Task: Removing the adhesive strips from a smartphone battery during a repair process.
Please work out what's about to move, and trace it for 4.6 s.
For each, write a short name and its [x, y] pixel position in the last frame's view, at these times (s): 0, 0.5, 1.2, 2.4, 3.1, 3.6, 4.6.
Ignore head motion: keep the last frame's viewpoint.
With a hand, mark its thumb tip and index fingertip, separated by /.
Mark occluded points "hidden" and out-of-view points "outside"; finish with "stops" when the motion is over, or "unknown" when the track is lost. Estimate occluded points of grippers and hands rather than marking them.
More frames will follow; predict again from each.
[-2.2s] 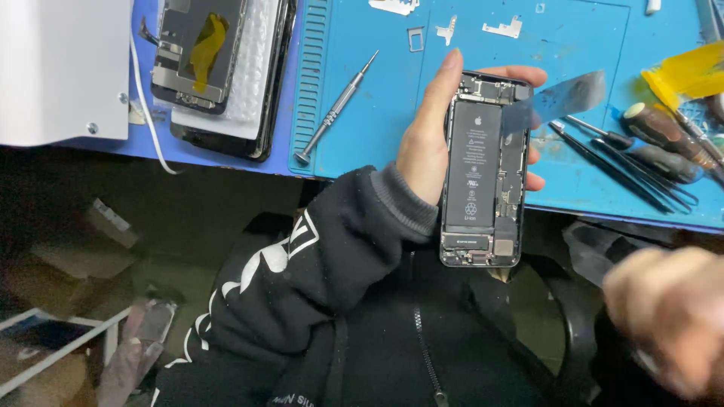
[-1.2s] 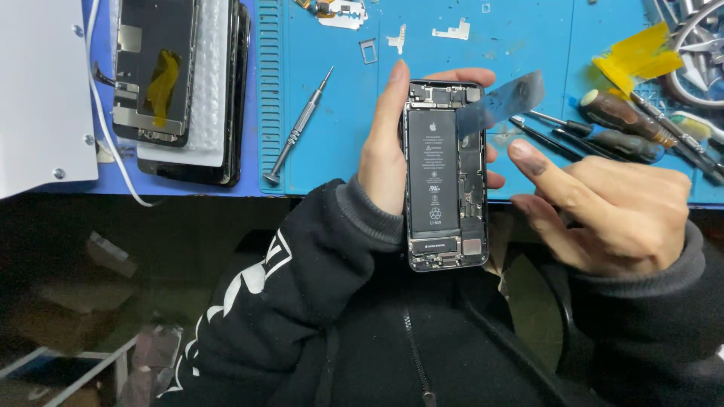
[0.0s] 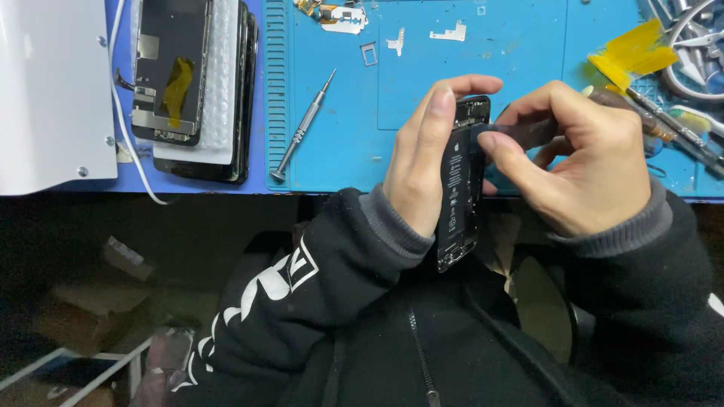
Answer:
opened phone body with battery: [462, 183] [456, 183] [455, 181] [455, 181] [452, 171] [431, 155] [547, 191]
thin translucent plastic pry sheet: [518, 135] [509, 142] [509, 154] [514, 156] [552, 144] [570, 151] [544, 113]
left hand: [435, 91]/[494, 86] [433, 95]/[488, 99] [402, 86]/[483, 93] [409, 86]/[487, 97] [403, 73]/[486, 76] [334, 84]/[423, 59] [401, 134]/[524, 156]
right hand: [487, 135]/[507, 122] [475, 148]/[492, 130] [482, 152]/[491, 150] [479, 151]/[489, 144] [558, 140]/[562, 144] [572, 151]/[570, 141] [568, 100]/[573, 84]

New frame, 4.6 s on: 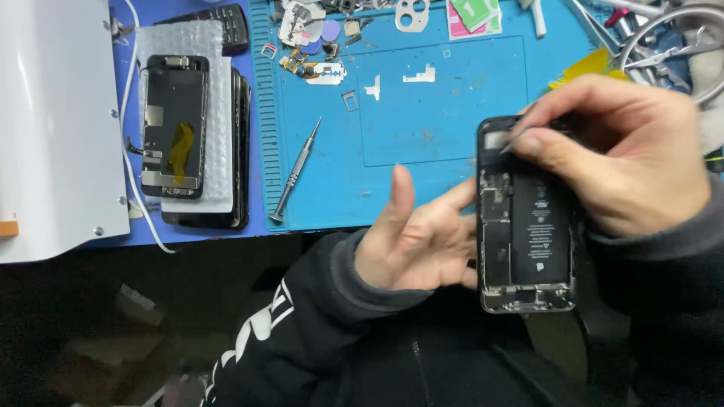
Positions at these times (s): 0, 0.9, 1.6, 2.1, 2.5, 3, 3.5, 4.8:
opened phone body with battery: [527, 213] [353, 167] [392, 179] [389, 176] [387, 175] [394, 177] [394, 177] [403, 178]
thin translucent plastic pry sheet: [516, 140] [478, 195] [490, 161] [459, 158] [449, 158] [452, 166] [456, 167] [465, 152]
left hand: [386, 166]/[502, 181] [254, 160]/[358, 106] [306, 154]/[390, 121] [322, 182]/[410, 136] [329, 185]/[414, 127] [337, 198]/[419, 128] [345, 203]/[421, 117] [353, 215]/[433, 117]
right hand: [536, 127]/[540, 113] [481, 189]/[489, 178] [495, 158]/[506, 155] [441, 154]/[471, 155] [433, 161]/[458, 158] [437, 172]/[461, 171] [444, 179]/[470, 167] [453, 157]/[469, 148]

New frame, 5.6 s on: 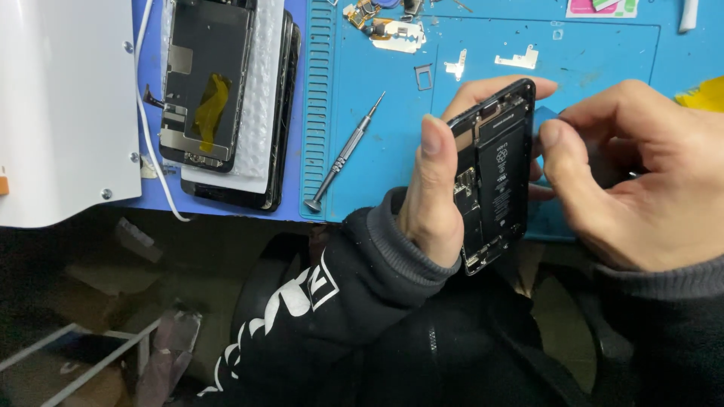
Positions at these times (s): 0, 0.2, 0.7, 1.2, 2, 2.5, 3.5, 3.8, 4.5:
thin translucent plastic pry sheet: [561, 127] [554, 126] [553, 122] [557, 128] [565, 146] [554, 148] [552, 141] [550, 143] [554, 147]
left hand: [414, 120]/[526, 113] [436, 136]/[529, 103] [440, 141]/[522, 105] [445, 155]/[531, 105] [417, 164]/[513, 104] [435, 187]/[521, 107] [448, 204]/[518, 106] [449, 203]/[517, 103] [428, 175]/[523, 109]
right hand: [554, 124]/[560, 129] [538, 127]/[552, 128] [537, 123]/[546, 126] [544, 134]/[553, 134] [550, 153]/[575, 162] [535, 152]/[562, 162] [535, 138]/[544, 140] [534, 137]/[539, 140] [535, 139]/[545, 146]

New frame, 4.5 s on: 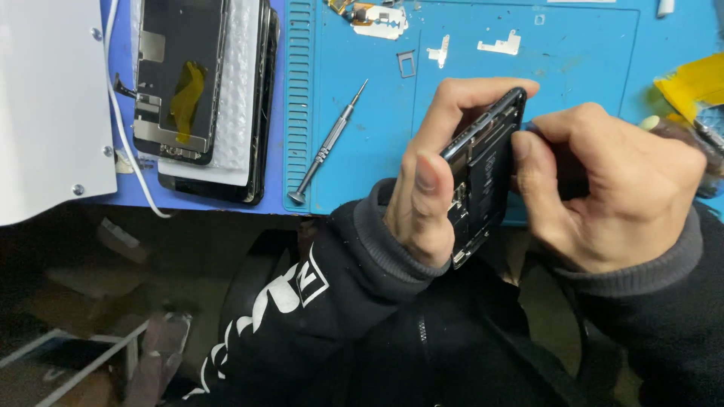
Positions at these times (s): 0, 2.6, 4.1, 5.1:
thin translucent plastic pry sheet: [545, 139] [494, 137] [544, 126] [561, 114]
left hand: [420, 169]/[514, 101] [403, 106]/[492, 79] [434, 216]/[508, 93] [436, 216]/[527, 90]
right hand: [526, 132]/[537, 139] [681, 125]/[660, 110] [529, 127]/[555, 129] [547, 120]/[563, 119]

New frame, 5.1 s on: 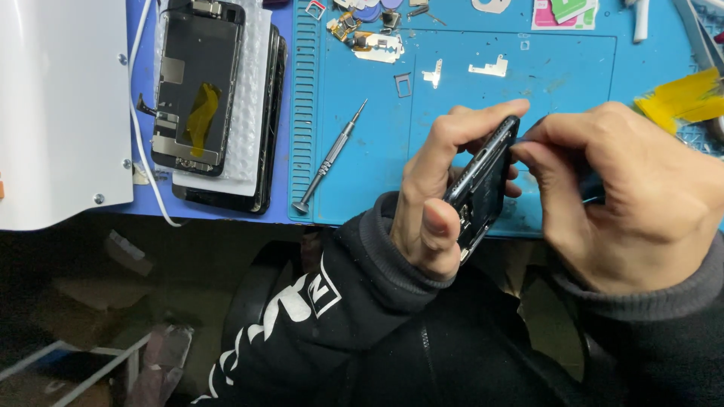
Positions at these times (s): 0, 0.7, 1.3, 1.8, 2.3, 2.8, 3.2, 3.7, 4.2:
thin translucent plastic pry sheet: [541, 131] [533, 135] [540, 132] [548, 141] [550, 149] [547, 169] [550, 169] [549, 164] [546, 143]
left hand: [428, 219]/[510, 111] [403, 140]/[500, 103] [397, 122]/[496, 99] [425, 152]/[499, 110] [426, 150]/[497, 112] [424, 146]/[500, 110] [434, 140]/[501, 109] [441, 140]/[500, 113] [443, 126]/[502, 110]
right hand: [529, 136]/[542, 135] [539, 130]/[544, 106] [516, 126]/[527, 122] [517, 135]/[527, 134] [516, 147]/[524, 144] [516, 164]/[521, 158] [516, 150]/[521, 156] [517, 143]/[522, 148] [515, 133]/[526, 133]

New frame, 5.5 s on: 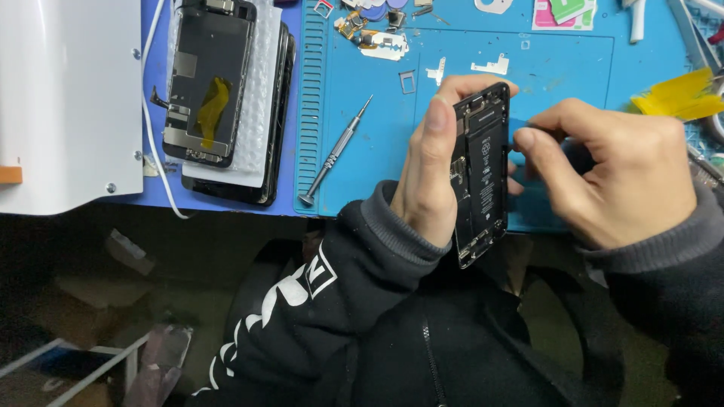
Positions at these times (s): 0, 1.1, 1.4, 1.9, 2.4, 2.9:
thin translucent plastic pry sheet: [534, 133] [539, 151] [546, 150] [544, 154] [547, 160] [537, 148]
left hand: [432, 98]/[506, 90] [446, 112]/[499, 114] [444, 108]/[501, 111] [442, 112]/[504, 112] [435, 91]/[508, 98] [412, 76]/[512, 98]
right hand: [523, 141]/[531, 132] [514, 123]/[522, 140] [513, 123]/[521, 137] [514, 138]/[516, 148] [514, 148]/[523, 155] [553, 145]/[542, 152]

